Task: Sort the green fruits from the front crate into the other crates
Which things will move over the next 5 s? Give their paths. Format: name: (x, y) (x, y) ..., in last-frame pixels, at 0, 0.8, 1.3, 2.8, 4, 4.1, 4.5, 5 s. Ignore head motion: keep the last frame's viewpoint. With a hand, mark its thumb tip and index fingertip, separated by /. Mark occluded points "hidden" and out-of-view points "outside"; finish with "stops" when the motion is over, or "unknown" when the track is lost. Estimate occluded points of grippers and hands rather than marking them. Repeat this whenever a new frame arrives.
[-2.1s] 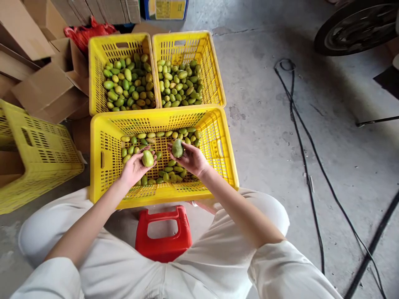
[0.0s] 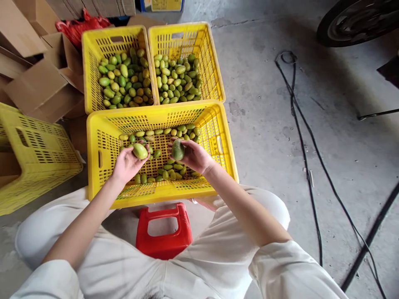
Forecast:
yellow-green mango: (140, 151) (141, 151) (147, 165) (149, 158) (139, 159) (140, 160) (143, 159) (146, 159)
dark green mango: (178, 150) (181, 145) (177, 160) (183, 152) (177, 154) (179, 158) (178, 151) (182, 150)
left hand: (134, 145)/(139, 143) (136, 146)/(141, 143) (151, 157)/(157, 158) (152, 154)/(153, 153) (150, 155)/(146, 155) (145, 148)/(146, 155) (150, 157)/(144, 153) (146, 150)/(150, 151)
right hand: (179, 143)/(174, 139) (183, 140)/(181, 130) (168, 148)/(170, 152) (176, 139)/(179, 142) (174, 146)/(173, 141) (174, 146)/(175, 146) (182, 141)/(178, 139) (178, 138)/(174, 143)

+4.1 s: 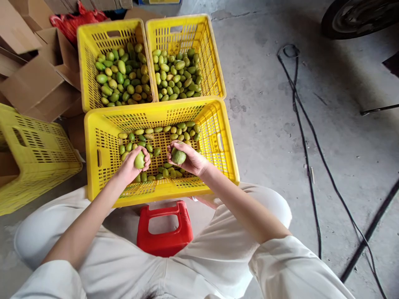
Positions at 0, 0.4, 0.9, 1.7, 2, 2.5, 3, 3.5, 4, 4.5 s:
yellow-green mango: (139, 159) (141, 158) (145, 158) (138, 158) (140, 153) (140, 159) (139, 159) (146, 158) (149, 156) (146, 160)
dark green mango: (178, 156) (177, 149) (181, 149) (183, 153) (174, 149) (181, 152) (179, 152) (177, 150) (182, 153) (185, 153)
left hand: (144, 147)/(144, 154) (149, 156)/(143, 152) (144, 149)/(149, 150) (145, 153)/(145, 152) (137, 142)/(145, 146) (146, 151)/(145, 152) (150, 158)/(143, 153) (151, 158)/(147, 150) (146, 154)/(149, 148) (147, 154)/(150, 151)
right hand: (173, 144)/(174, 144) (181, 139)/(177, 137) (177, 136)/(173, 141) (175, 136)/(175, 149) (176, 137)/(172, 136) (176, 134)/(174, 146) (175, 141)/(178, 141) (178, 142)/(175, 140) (183, 136)/(177, 139) (179, 146)/(181, 143)

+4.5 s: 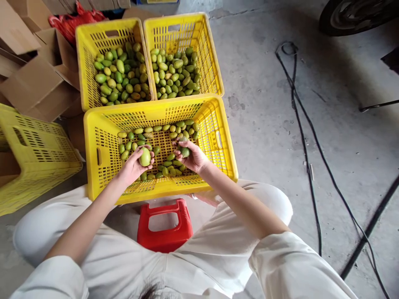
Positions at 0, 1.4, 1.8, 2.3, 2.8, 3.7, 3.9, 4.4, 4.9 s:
dark green mango: (184, 150) (182, 150) (175, 148) (183, 156) (176, 152) (175, 151) (175, 152) (179, 146) (176, 151)
left hand: (146, 151)/(149, 148) (147, 150)/(147, 146) (148, 151)/(143, 147) (150, 156)/(150, 151) (153, 158)/(153, 151) (140, 147)/(140, 145) (145, 151)/(143, 145) (148, 152)/(146, 152) (148, 152)/(150, 148)
right hand: (178, 143)/(180, 140) (174, 145)/(175, 143) (177, 142)/(173, 137) (174, 139)/(175, 147) (171, 147)/(169, 138) (173, 145)/(173, 138) (172, 144)/(170, 138) (170, 144)/(175, 137) (170, 144)/(169, 141)

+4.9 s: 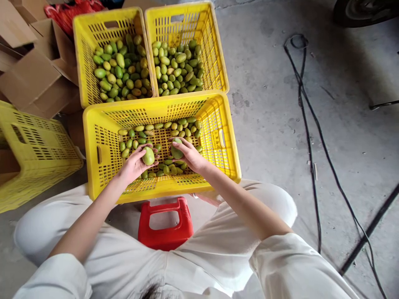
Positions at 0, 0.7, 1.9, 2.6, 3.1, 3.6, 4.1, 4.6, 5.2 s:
yellow-green mango: (148, 155) (146, 154) (127, 161) (160, 152) hidden hidden hidden hidden hidden
dark green mango: (177, 149) (179, 147) (155, 122) (110, 64) stops
elongated pale green mango: hidden hidden hidden hidden hidden hidden (196, 164) (192, 164) (186, 156)
left hand: (148, 151)/(151, 148) (144, 152)/(147, 146) (128, 150)/(128, 157) (159, 142)/(161, 143) (148, 130)/(142, 124) (148, 171)/(145, 167) (149, 176)/(146, 171) unknown
right hand: (171, 143)/(170, 140) (179, 135)/(173, 137) (143, 114)/(136, 118) (184, 173)/(184, 169) (183, 174)/(183, 176) (198, 168)/(198, 165) (196, 173)/(199, 163) (190, 167)/(193, 163) (186, 164)/(187, 153)

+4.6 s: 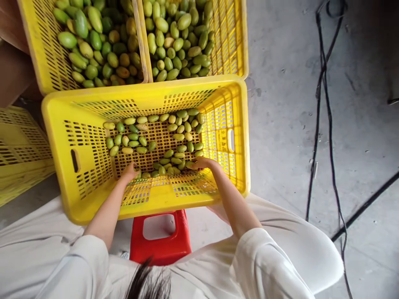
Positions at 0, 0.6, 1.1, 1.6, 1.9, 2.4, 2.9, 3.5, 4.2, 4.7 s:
light green mango: (152, 145) (152, 145) (152, 145) (139, 160) (118, 185) (114, 178) (107, 189) (109, 189) (113, 190) (122, 170)
elongated pale green mango: (191, 165) (186, 167) (210, 177) (187, 175) (166, 191) (171, 177) (178, 191) (193, 201) (196, 204) (185, 176)
right hand: (188, 169)/(191, 163) (186, 177)/(188, 163) (219, 181)/(209, 176) (195, 179)/(186, 171) (160, 207)/(156, 186) (170, 157)/(151, 167) (161, 162)/(164, 179) (173, 185)/(184, 180) (179, 190)/(173, 167) (188, 170)/(176, 150)

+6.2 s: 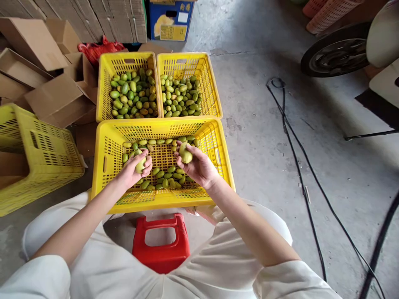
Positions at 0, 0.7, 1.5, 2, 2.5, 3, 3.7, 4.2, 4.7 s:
light green mango: (140, 161) (149, 162) (142, 166) (147, 167) (147, 162) (129, 151) (132, 147) (137, 151) (133, 158)
elongated pale green mango: (185, 154) (185, 155) (185, 155) (188, 160) (190, 161) (177, 152) (187, 151) (186, 150) (190, 160)
left hand: (146, 153)/(146, 155) (146, 152)/(154, 154) (152, 160)/(148, 158) (152, 159)/(149, 158) (144, 156)/(147, 150) (127, 142)/(133, 138) (135, 145)/(136, 139) (133, 140)/(139, 143) (140, 145)/(139, 151)
right hand: (185, 148)/(184, 143) (185, 145)/(187, 145) (183, 149)/(182, 145) (183, 145)/(181, 148) (182, 152)/(186, 149) (179, 152)/(176, 142) (186, 146)/(184, 141) (189, 140)/(184, 140) (181, 150)/(185, 149)

